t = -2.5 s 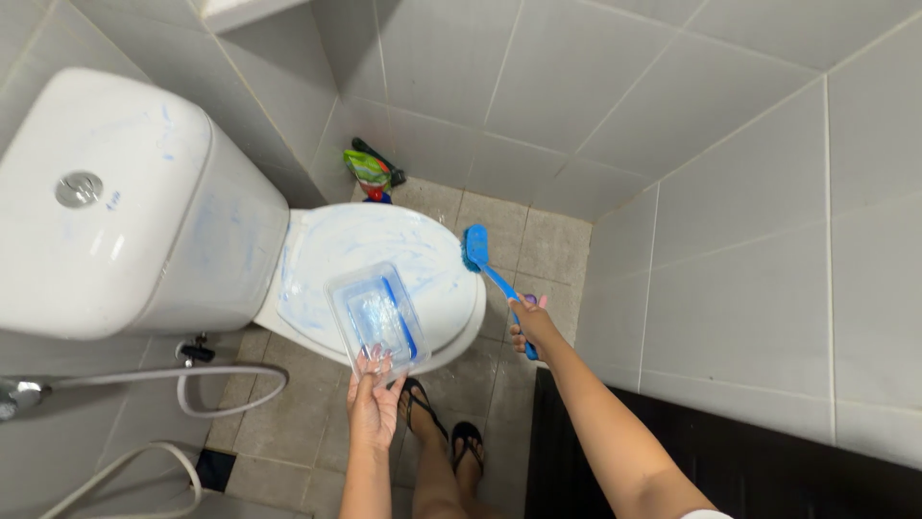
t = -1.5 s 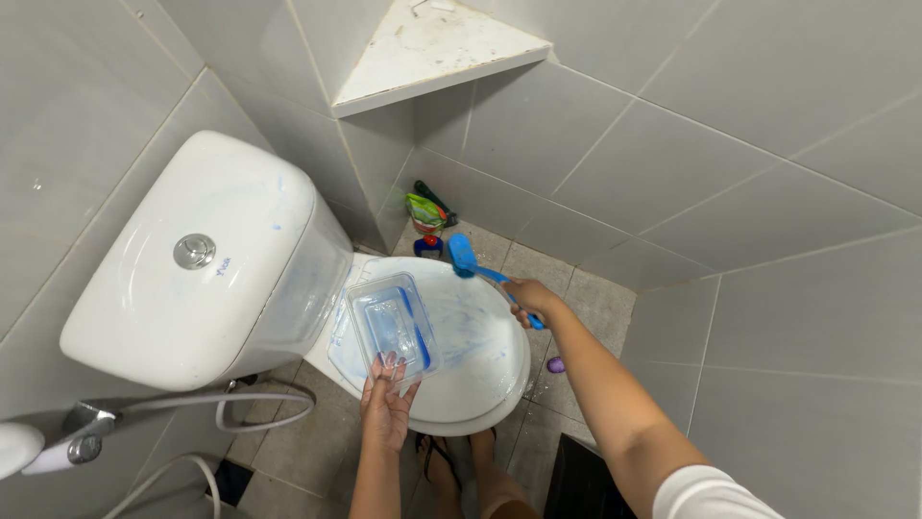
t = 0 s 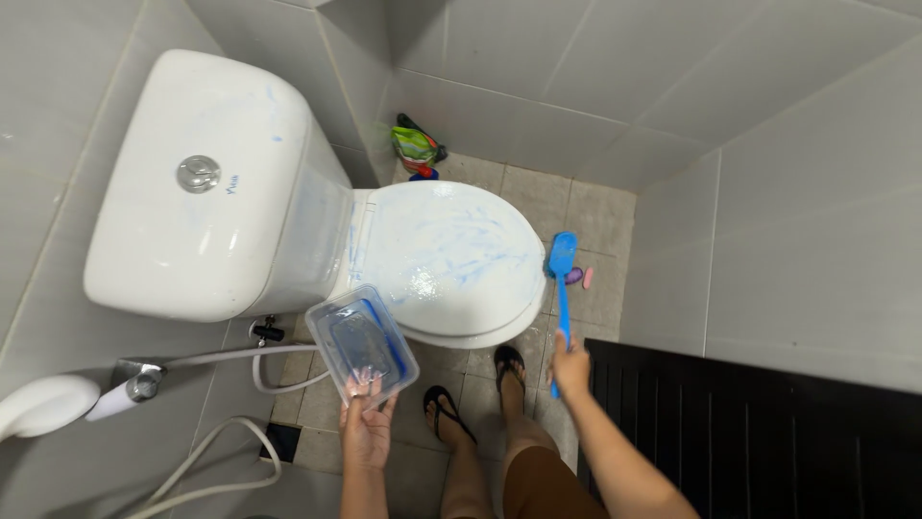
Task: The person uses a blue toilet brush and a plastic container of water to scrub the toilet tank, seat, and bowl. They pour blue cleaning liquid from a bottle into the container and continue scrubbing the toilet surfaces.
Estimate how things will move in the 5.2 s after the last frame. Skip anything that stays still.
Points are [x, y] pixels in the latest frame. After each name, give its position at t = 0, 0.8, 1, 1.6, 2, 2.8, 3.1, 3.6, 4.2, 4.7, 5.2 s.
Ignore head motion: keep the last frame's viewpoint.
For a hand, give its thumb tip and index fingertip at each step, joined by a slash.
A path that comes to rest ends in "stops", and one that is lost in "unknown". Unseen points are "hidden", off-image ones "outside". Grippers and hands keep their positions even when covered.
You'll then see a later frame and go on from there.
blue toilet brush: [562, 300] [636, 289] [624, 281] [618, 286] [627, 298] [603, 293] [558, 289] [513, 277] [496, 260] [503, 272] [506, 244]
clear plastic container: [362, 346] [571, 306] [567, 299] [567, 305] [574, 320] [534, 338] [492, 344] [443, 329] [421, 315] [451, 279] [518, 224]
white toilet lid: [447, 259] [447, 259] [447, 259] [459, 250] [457, 250] [384, 213] [323, 203] stops
left hand: [367, 390]/[357, 370] [530, 339]/[536, 325] [493, 335]/[488, 330] [481, 323]/[477, 317] [465, 321]/[470, 319] [350, 342]/[371, 311] [290, 332]/[317, 299] [281, 329]/[312, 301] [399, 338]/[412, 321] [441, 303]/[452, 294] [523, 258]/[525, 245]
right hand: [555, 335]/[551, 341] [607, 328]/[610, 331] [599, 317]/[602, 319] [598, 321]/[601, 322] [609, 338]/[615, 340] [583, 352]/[592, 348] [540, 354]/[551, 349] [488, 338]/[503, 332] [472, 314]/[485, 313] [512, 335]/[519, 318] [547, 313]/[527, 275]

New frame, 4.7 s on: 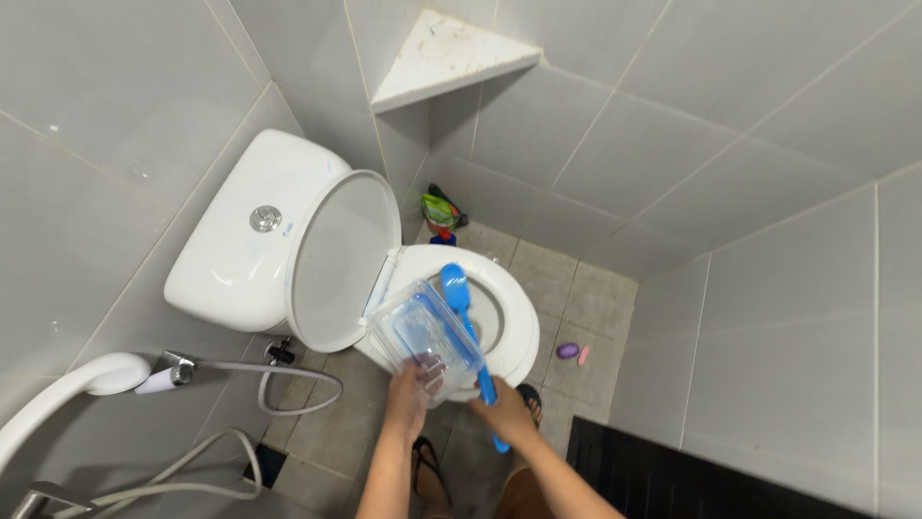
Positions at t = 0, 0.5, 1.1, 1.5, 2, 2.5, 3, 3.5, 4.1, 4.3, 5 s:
blue toilet brush: [473, 343] [478, 319] [445, 290] [425, 302] [431, 300] [436, 298] [422, 283] [413, 291] [419, 296] [420, 297] [427, 273]
clear plastic container: [426, 342] [492, 304] [457, 279] [443, 308] [448, 309] [453, 309] [443, 284] [425, 257] [414, 269] [412, 270] [414, 252]
blue cleaner bottle: [442, 239] [442, 239] [442, 239] [442, 239] [438, 240] [462, 244] [483, 220] [512, 211] [472, 281] [473, 281] [463, 265]
red bottle cap: [444, 234] [444, 234] [444, 234] [444, 234] [442, 235] [472, 238] [498, 210] [543, 169] [494, 221] [490, 217] [470, 219]
left hand: [414, 361]/[425, 356] [491, 333]/[496, 322] [456, 305]/[461, 303] [429, 329]/[434, 330] unknown
right hand: [470, 401]/[480, 387] [503, 386]/[493, 349] [506, 281]/[497, 276] [468, 244]/[471, 234] [456, 241]/[438, 229] [474, 240]/[469, 226] [492, 209]/[494, 193] [540, 184]/[536, 138] [473, 221]/[502, 196] [494, 200]/[487, 182] [447, 220]/[476, 186]

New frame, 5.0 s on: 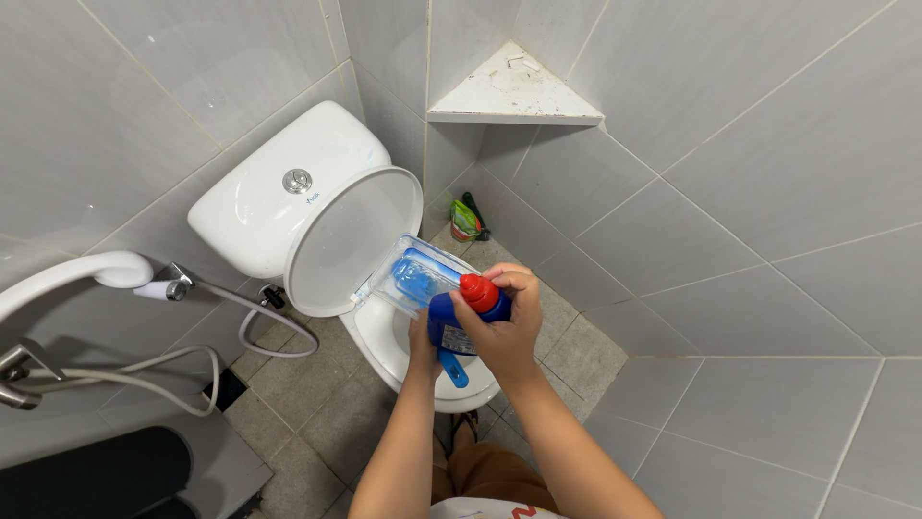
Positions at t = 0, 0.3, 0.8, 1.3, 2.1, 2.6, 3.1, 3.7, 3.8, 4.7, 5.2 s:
blue toilet brush: [426, 303] [424, 292] [434, 300] [440, 294] [461, 267] [460, 259] [457, 252] [448, 246] [444, 254] [419, 302] [400, 318]
clear plastic container: [422, 278] [425, 272] [434, 264] [443, 273] [465, 243] [467, 237] [465, 227] [456, 222] [455, 231] [435, 274] [428, 294]
blue cleaner bottle: [458, 320] [441, 306] [498, 232] [518, 139] [523, 148] [523, 147] [518, 104] [489, 212] [488, 235] [527, 271] [458, 280]
red bottle cap: [478, 291] [455, 280] [543, 201] [498, 82] [506, 96] [509, 78] stops
left hand: [429, 305]/[437, 297] [426, 298]/[438, 291] [436, 294]/[441, 296] [448, 297]/[452, 299] [468, 265]/[471, 269] [468, 258]/[471, 260] [470, 248]/[469, 250] [460, 244]/[473, 239] [459, 253]/[468, 248] [435, 288]/[439, 299] [409, 303]/[420, 317]
right hand: [454, 294]/[493, 274] [447, 290]/[464, 271] [545, 199]/[549, 187] [499, 69]/[508, 70] [497, 83]/[524, 72] [499, 82]/[523, 86] [512, 69]/[540, 62] [481, 236]/[509, 193] [478, 272]/[505, 224] [512, 290]/[505, 250] [465, 297]/[464, 259]

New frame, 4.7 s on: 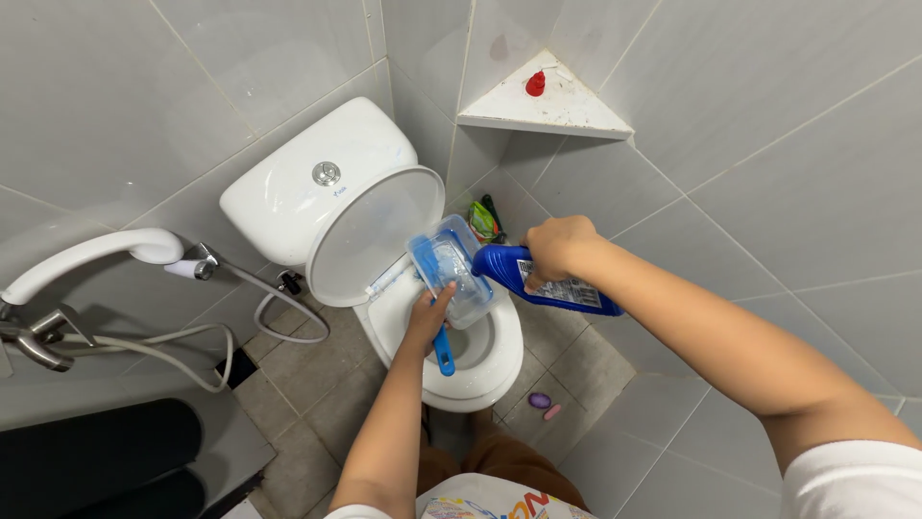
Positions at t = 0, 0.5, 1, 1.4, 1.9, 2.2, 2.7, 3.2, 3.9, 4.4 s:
blue toilet brush: [435, 296] [416, 308] [404, 312] [403, 309] [405, 307] [408, 305] [415, 299] [434, 273] [445, 264] [448, 275]
clear plastic container: [454, 270] [444, 288] [433, 289] [433, 290] [436, 291] [439, 290] [443, 279] [461, 253] [469, 239] [475, 252]
blue cleaner bottle: [547, 280] [487, 275] [490, 289] [496, 293] [502, 294] [515, 315] [508, 296] [537, 144] [544, 70] [544, 70]
left hand: [453, 284]/[454, 294] [426, 295]/[435, 309] [406, 293]/[424, 306] [406, 295]/[422, 307] [405, 294]/[420, 303] [409, 291]/[425, 301] [416, 280]/[434, 295] [433, 262]/[450, 276] [443, 250]/[455, 257] [452, 266]/[467, 275]
right hand: [530, 296]/[526, 255] [485, 299]/[486, 262] [485, 318]/[490, 282] [489, 323]/[499, 289] [491, 322]/[507, 290] [497, 334]/[510, 299] [502, 317]/[514, 286] [535, 152]/[550, 124] [532, 82]/[585, 50] [471, 330]/[459, 297]

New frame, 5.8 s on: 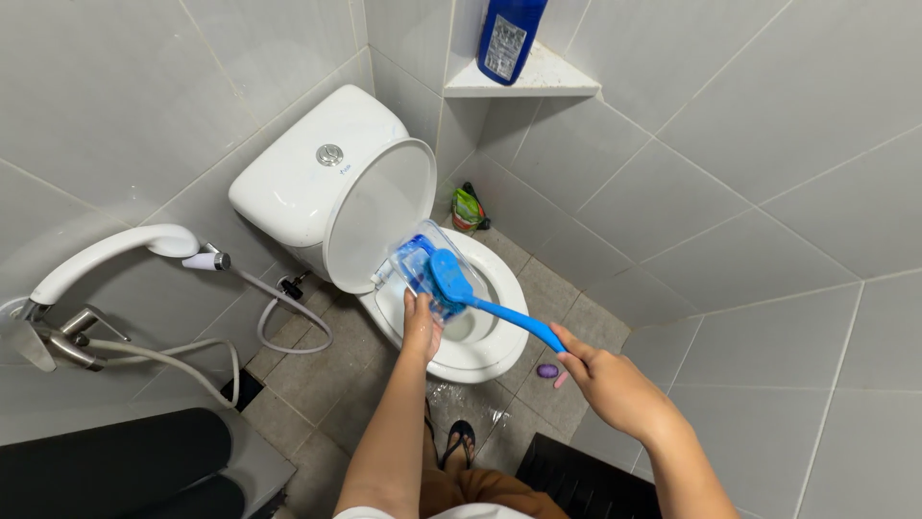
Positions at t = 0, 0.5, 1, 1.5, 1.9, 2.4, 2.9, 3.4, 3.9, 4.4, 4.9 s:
blue toilet brush: [497, 310] [488, 324] [455, 346] [395, 261] [384, 246] [381, 269] [335, 305] [384, 291] [389, 251] [377, 253] [351, 283]
clear plastic container: [425, 268] [404, 299] [350, 283] [292, 291] [246, 308] [299, 264] [307, 263] [292, 250] [264, 256] [244, 256] [236, 248]
left hand: [431, 294]/[424, 278] [406, 307]/[401, 297] [352, 300]/[352, 292] [282, 314]/[288, 300] [233, 329]/[243, 318] [289, 282]/[292, 271] [311, 276]/[306, 265] [294, 264]/[294, 256] [256, 273]/[261, 263] [231, 271]/[238, 260] [223, 265]/[231, 254]
right hand: [556, 352]/[552, 326] [553, 372]/[540, 351] [524, 397]/[530, 432] [427, 301]/[425, 334] [389, 282]/[398, 271] [419, 343]/[433, 306] [390, 394]/[357, 327] [437, 345]/[434, 319] [406, 301]/[412, 286] [392, 308]/[399, 292] [362, 339]/[380, 323]

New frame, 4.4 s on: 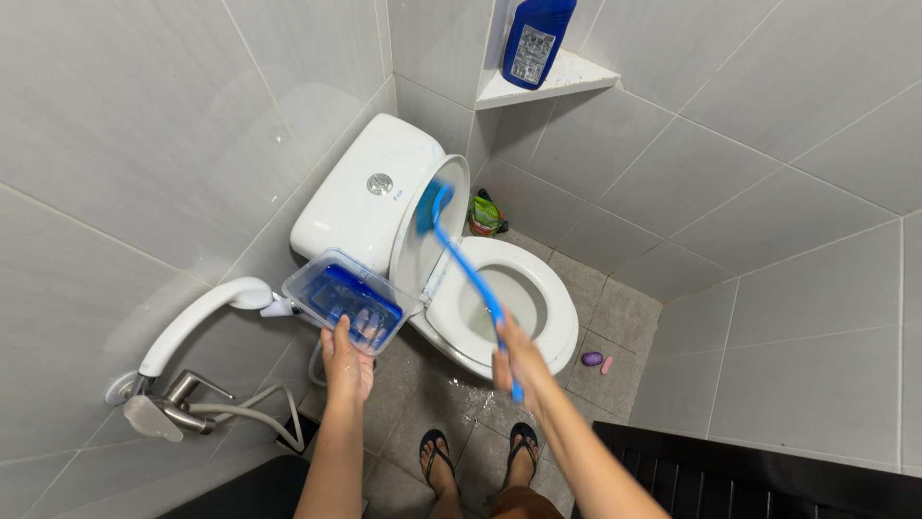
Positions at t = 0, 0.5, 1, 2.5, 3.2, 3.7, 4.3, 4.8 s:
blue toilet brush: [473, 275] [457, 309] [476, 249] [583, 351] [476, 286] [464, 319] [476, 314] [479, 345]
clear plastic container: [350, 301] [341, 295] [343, 290] [451, 312] [365, 344] [348, 334] [346, 360] [358, 396]
left hand: [344, 319]/[343, 307] [336, 314]/[336, 302] [334, 310]/[336, 298] [464, 327]/[444, 313] [372, 369]/[357, 352] [354, 364]/[343, 343] [354, 386]/[341, 364] [370, 422]/[355, 402]
right hand: [503, 326]/[499, 309] [486, 361]/[490, 342] [491, 280]/[493, 270] [650, 406]/[633, 355] [495, 311]/[501, 340] [493, 380]/[494, 357] [510, 367]/[508, 343] [502, 371]/[499, 347]

